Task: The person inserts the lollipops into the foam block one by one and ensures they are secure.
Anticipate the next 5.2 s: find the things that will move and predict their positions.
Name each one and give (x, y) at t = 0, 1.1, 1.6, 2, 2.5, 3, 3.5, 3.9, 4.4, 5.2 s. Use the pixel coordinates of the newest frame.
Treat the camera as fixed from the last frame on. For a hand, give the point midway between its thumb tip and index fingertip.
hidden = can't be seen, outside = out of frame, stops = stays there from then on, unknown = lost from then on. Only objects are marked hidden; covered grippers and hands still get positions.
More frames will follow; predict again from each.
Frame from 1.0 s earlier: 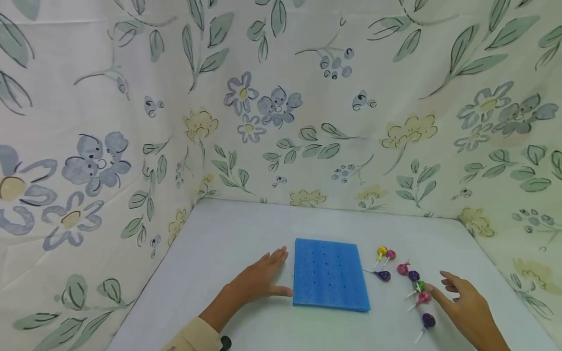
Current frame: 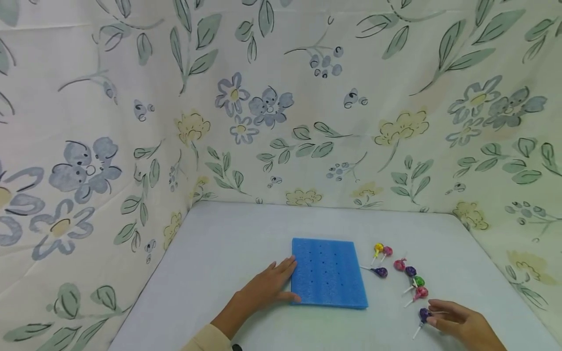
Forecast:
purple lollipop with red top: (424, 316) (427, 313) (416, 295) (402, 288) (380, 277) (363, 269) (345, 257) (332, 249) (322, 242) (312, 244)
right hand: (427, 314) (424, 317) (412, 294) (397, 286) (377, 277) (360, 277) (340, 264) (327, 256) (318, 250) (310, 250)

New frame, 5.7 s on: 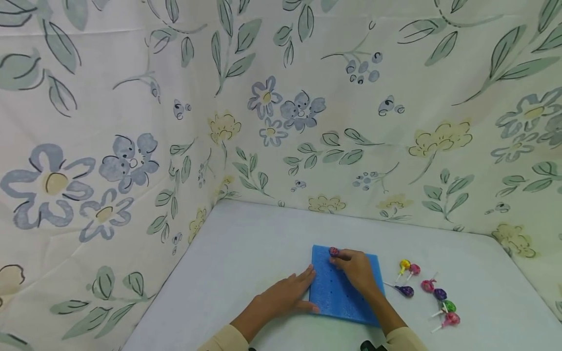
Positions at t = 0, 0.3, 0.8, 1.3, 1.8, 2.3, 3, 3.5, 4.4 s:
right hand: (332, 260) (332, 259) (349, 260) (375, 265) (403, 277) (434, 287) (453, 299) (458, 306) (452, 315)

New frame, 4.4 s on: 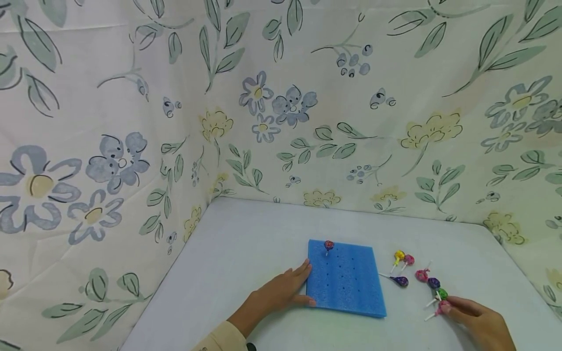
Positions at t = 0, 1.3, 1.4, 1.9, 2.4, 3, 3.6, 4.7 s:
pink lollipop: (444, 308) (454, 292) (455, 293) (438, 278) (421, 274) (392, 267) (370, 259) (338, 251)
right hand: (445, 304) (444, 285) (443, 283) (428, 283) (414, 278) (388, 273) (366, 265) (334, 257)

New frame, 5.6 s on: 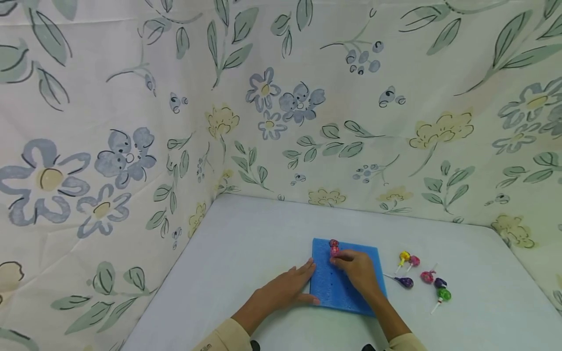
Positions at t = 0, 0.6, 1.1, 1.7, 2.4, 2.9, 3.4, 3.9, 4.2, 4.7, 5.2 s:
right hand: (332, 259) (333, 261) (342, 262) (368, 268) (410, 275) (435, 280) (454, 283) (457, 291) (453, 293) (447, 295) (445, 297)

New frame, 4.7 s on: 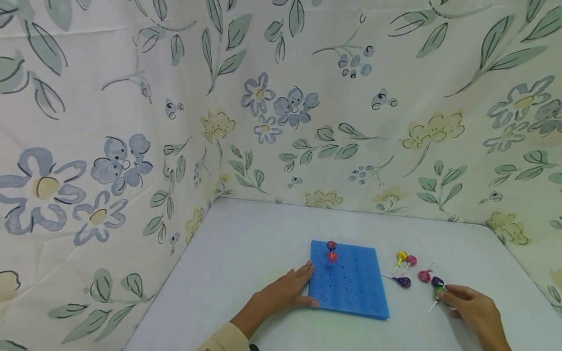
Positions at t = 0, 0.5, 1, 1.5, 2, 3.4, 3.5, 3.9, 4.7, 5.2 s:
green lollipop: (440, 292) (440, 291) (447, 285) (436, 278) (418, 272) (374, 264) (370, 264) (363, 264) (342, 264) (334, 263)
right hand: (444, 293) (442, 296) (449, 285) (438, 281) (418, 278) (370, 269) (367, 269) (359, 270) (339, 269) (333, 268)

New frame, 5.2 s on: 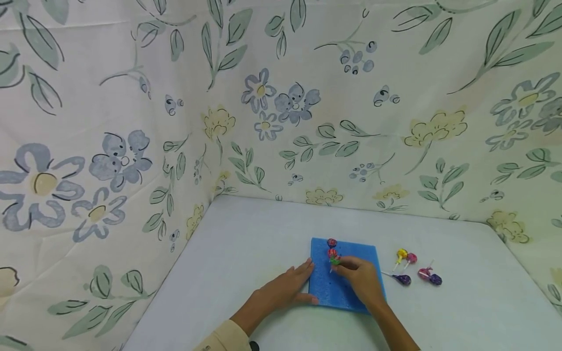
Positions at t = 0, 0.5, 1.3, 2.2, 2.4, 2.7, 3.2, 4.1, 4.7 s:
right hand: (333, 266) (330, 270) (333, 270) (365, 267) (373, 268) (384, 269) (398, 270) (406, 274) (404, 277)

